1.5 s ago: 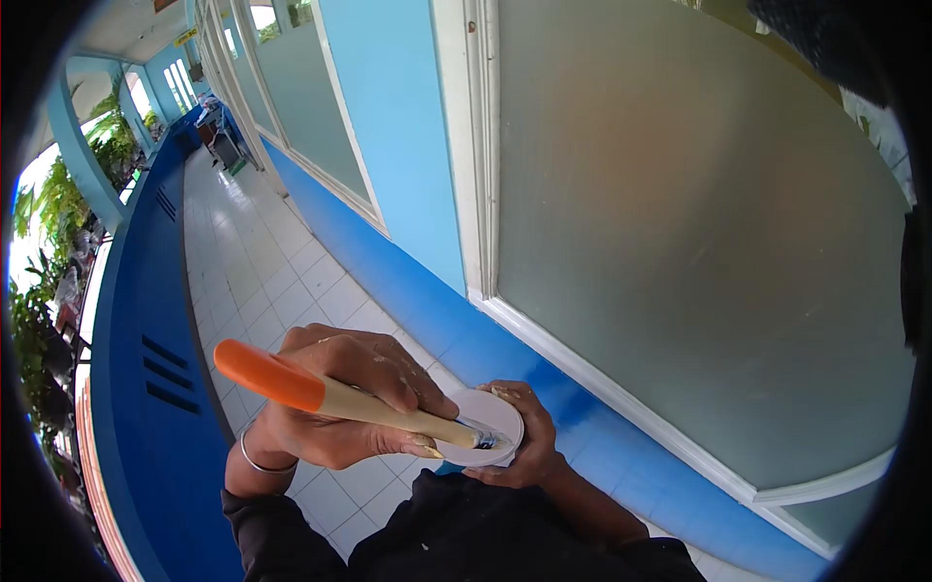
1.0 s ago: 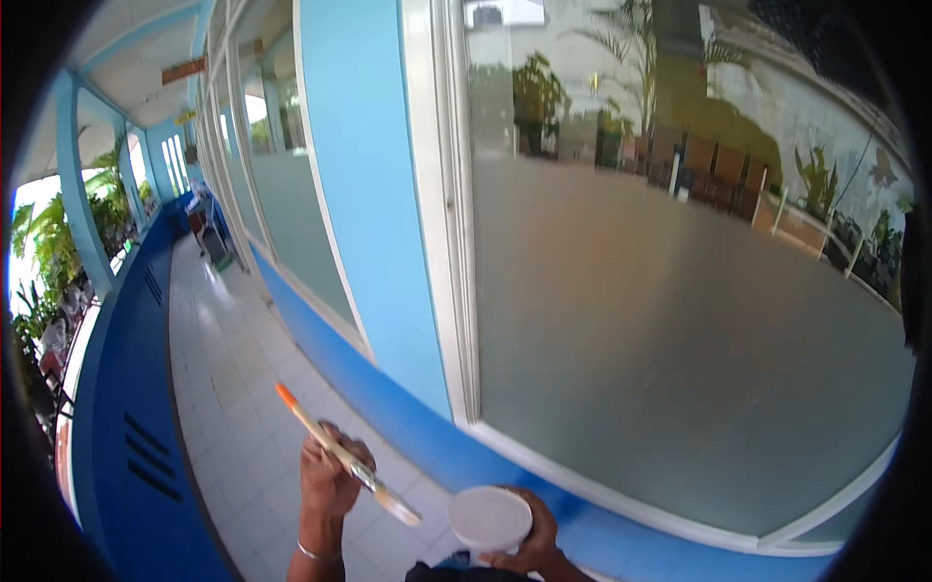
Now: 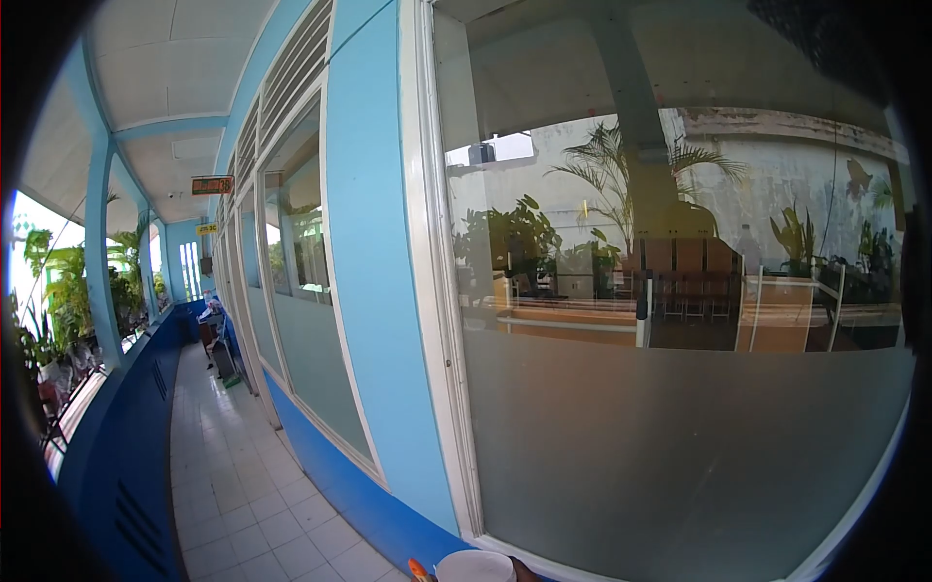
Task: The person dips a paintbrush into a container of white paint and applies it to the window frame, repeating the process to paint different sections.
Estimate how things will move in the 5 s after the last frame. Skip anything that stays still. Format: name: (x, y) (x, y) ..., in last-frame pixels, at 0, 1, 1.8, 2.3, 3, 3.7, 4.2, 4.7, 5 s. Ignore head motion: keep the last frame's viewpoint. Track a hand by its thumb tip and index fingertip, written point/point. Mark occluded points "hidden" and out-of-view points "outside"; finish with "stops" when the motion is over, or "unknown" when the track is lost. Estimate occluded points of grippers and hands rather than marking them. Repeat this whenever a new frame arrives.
paintbrush with orange-tipped wooden handle: (419, 573) outside outside outside outside outside outside outside outside
white plastic paint cup: (475, 569) outside outside outside outside outside outside outside outside
left hand: outside/(436, 572) outside outside outside outside outside outside outside/(395, 576) outside/(396, 569)
right hand: outside/(488, 559) outside/(457, 581) outside outside outside outside outside outside outside

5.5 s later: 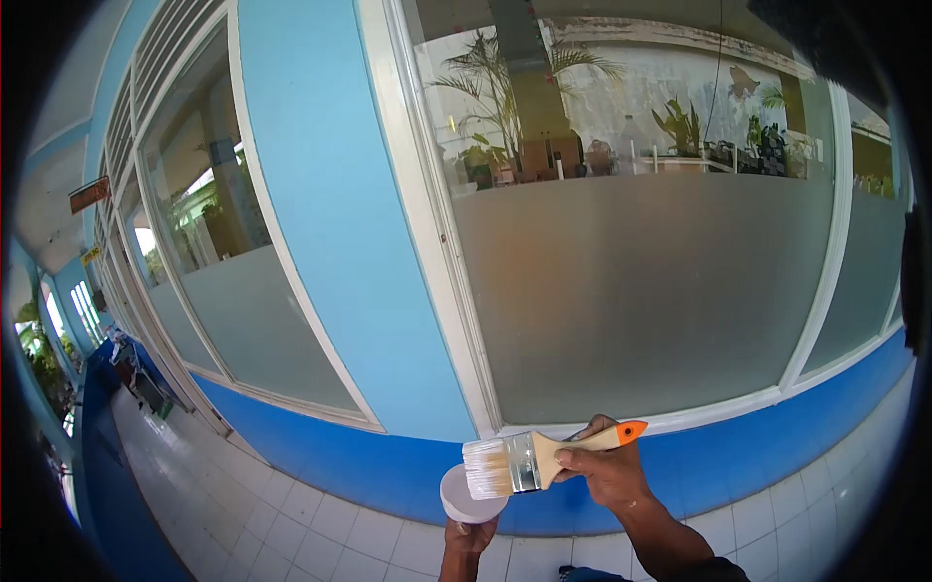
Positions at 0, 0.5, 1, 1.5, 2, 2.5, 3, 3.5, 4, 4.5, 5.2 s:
paintbrush with orange-tipped wooden handle: (553, 457) (479, 175) (394, 69) (398, 72) (403, 89) (410, 107) (414, 119) (419, 141) (425, 163) (431, 185) (437, 213)
white plastic paint cup: (472, 496) (444, 449) (418, 449) (405, 454) (411, 463) (406, 465) (410, 462) (411, 467) (417, 467) (418, 465) (425, 464)
left hand: (461, 523)/(471, 471) (443, 483)/(443, 446) (423, 481)/(420, 447) (415, 484)/(407, 450) (420, 495)/(412, 458) (413, 497)/(406, 459) (418, 496)/(411, 456) (419, 498)/(413, 459) (426, 498)/(418, 458) (430, 490)/(419, 457) (430, 493)/(427, 451)
right hand: (562, 450)/(576, 436) (462, 228)/(477, 195) (371, 102)/(383, 88) (376, 98)/(388, 86) (384, 117)/(394, 104) (389, 135)/(400, 115) (396, 149)/(404, 133) (403, 171)/(411, 155) (410, 195)/(418, 178) (415, 215)/(426, 200) (424, 247)/(434, 233)

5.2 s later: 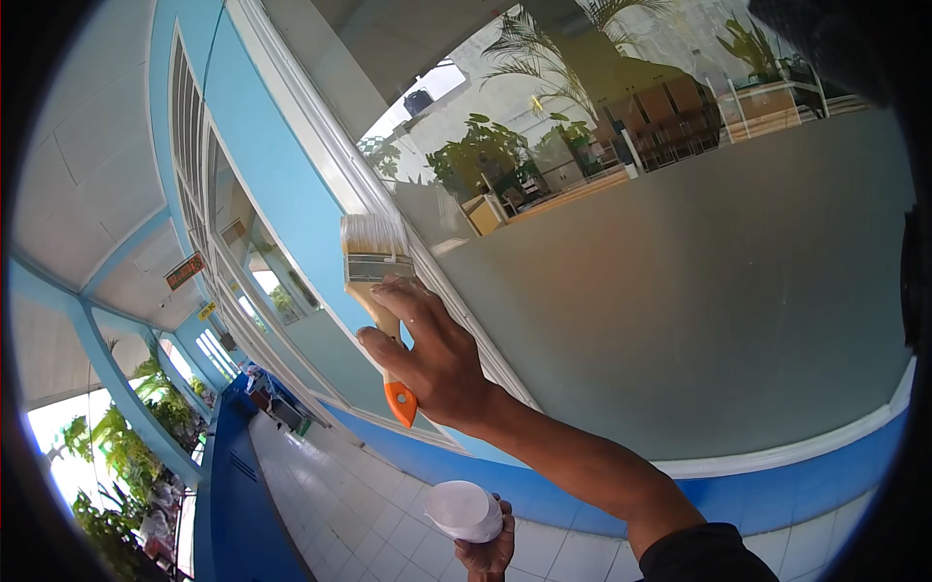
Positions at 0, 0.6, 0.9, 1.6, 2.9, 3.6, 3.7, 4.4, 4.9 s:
paintbrush with orange-tipped wooden handle: (382, 308) (401, 329) (410, 339) (433, 362) (438, 394) (451, 379) (443, 391) (435, 387) (463, 398)
right hand: (375, 349)/(375, 336) (395, 370)/(395, 356) (403, 379)/(402, 364) (426, 402)/(428, 385) (428, 439)/(426, 426) (434, 418)/(439, 399) (427, 429)/(434, 411) (425, 427)/(422, 412) (448, 433)/(446, 415)

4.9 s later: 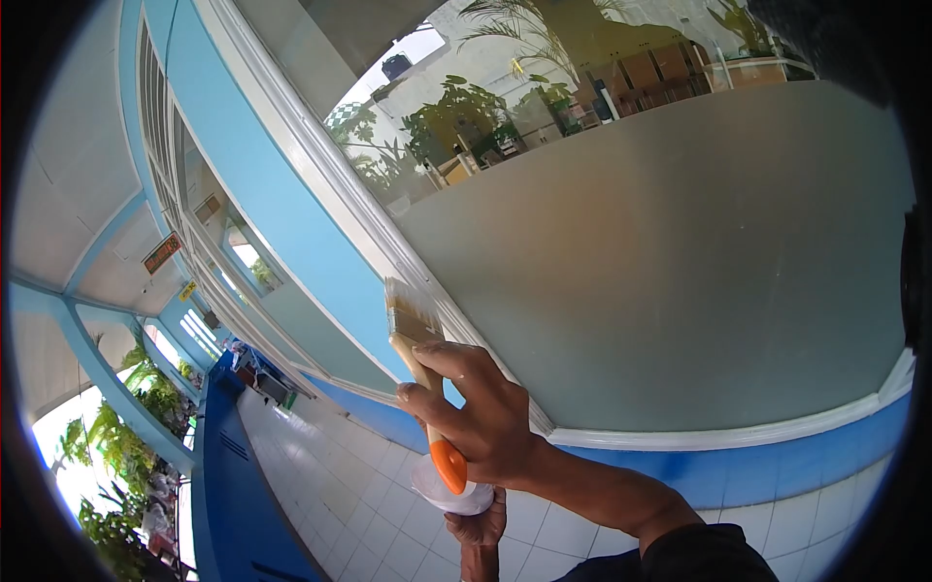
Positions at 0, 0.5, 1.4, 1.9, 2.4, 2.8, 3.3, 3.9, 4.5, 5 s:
paintbrush with orange-tipped wooden handle: (422, 372) (341, 326) (482, 365) (389, 386) (346, 323) (320, 267) (384, 331) (276, 248) (164, 156) (410, 415)
white plastic paint cup: (454, 486) (448, 482) (457, 474) (450, 435) (449, 430) (457, 426) (452, 423) (440, 422) (430, 404) (465, 446)
left hand: (447, 515)/(457, 467) (445, 516)/(459, 463) (447, 507)/(475, 454) (426, 452)/(471, 417) (418, 442)/(470, 414) (430, 424)/(469, 409) (426, 428)/(466, 406) (414, 440)/(457, 407) (404, 448)/(450, 409) (435, 453)/(486, 419)
right hand: (410, 410)/(404, 392) (332, 371)/(333, 353) (463, 403)/(489, 369) (365, 436)/(446, 378) (330, 290)/(350, 295) (300, 239)/(320, 237) (381, 342)/(390, 349) (270, 249)/(278, 243) (141, 194)/(147, 134) (398, 432)/(424, 410)

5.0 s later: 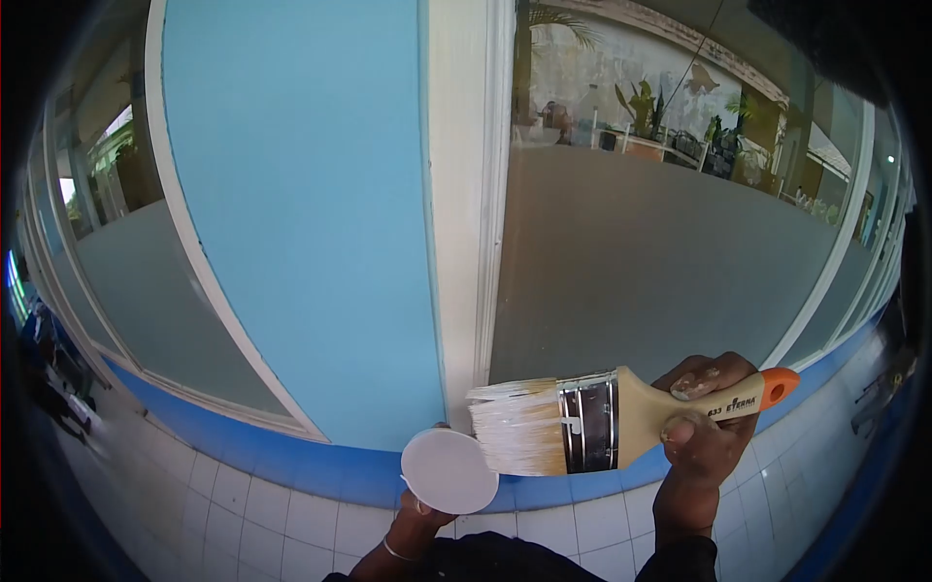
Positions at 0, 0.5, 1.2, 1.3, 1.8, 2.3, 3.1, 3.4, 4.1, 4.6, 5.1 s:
paintbrush with orange-tipped wooden handle: (638, 415) (546, 497) (492, 500) (515, 496) (530, 474) (596, 441) (522, 348) (523, 365) (524, 352) (519, 380) (507, 393)
white plastic paint cup: (449, 471) (472, 487) (454, 495) (454, 496) (424, 491) (419, 477) (398, 519) (389, 513) (396, 514) (388, 514) (403, 509)
left hand: (419, 489)/(454, 434) (443, 485)/(458, 439) (435, 487)/(439, 448) (432, 489)/(438, 449) (407, 492)/(423, 445) (409, 515)/(427, 458) (408, 554)/(405, 485) (401, 550)/(395, 482) (408, 553)/(400, 482) (403, 548)/(390, 481) (419, 543)/(402, 475)
right hand: (660, 433)/(703, 383) (532, 518)/(552, 493) (499, 512)/(495, 493) (502, 511)/(505, 489) (543, 472)/(561, 454) (573, 488)/(608, 472) (496, 403)/(534, 391) (503, 419)/(538, 408) (504, 407)/(543, 395) (503, 430)/(536, 416) (497, 439)/(525, 428)

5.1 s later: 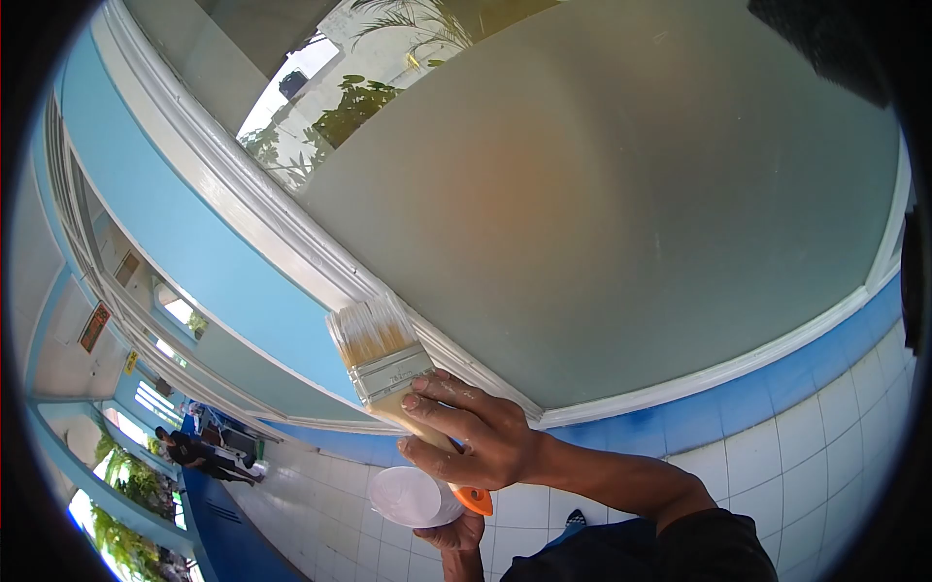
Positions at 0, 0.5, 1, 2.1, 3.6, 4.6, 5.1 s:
paintbrush with orange-tipped wooden handle: (405, 407) (425, 416) (447, 427) (454, 428) (500, 439) (497, 457) (498, 464)
white plastic paint cup: (415, 498) (417, 497) (417, 497) (418, 498) (418, 491) (399, 468) (405, 469)
left hand: (417, 528)/(426, 467) (418, 527)/(424, 467) (417, 529)/(426, 469) (417, 533)/(429, 471) (419, 527)/(432, 463) (397, 502)/(417, 432) (406, 502)/(424, 432)
right hand: (409, 448)/(412, 444) (427, 456)/(432, 450) (450, 466)/(453, 460) (456, 463)/(459, 457) (502, 474)/(505, 466) (488, 490)/(497, 484) (494, 494)/(504, 492)

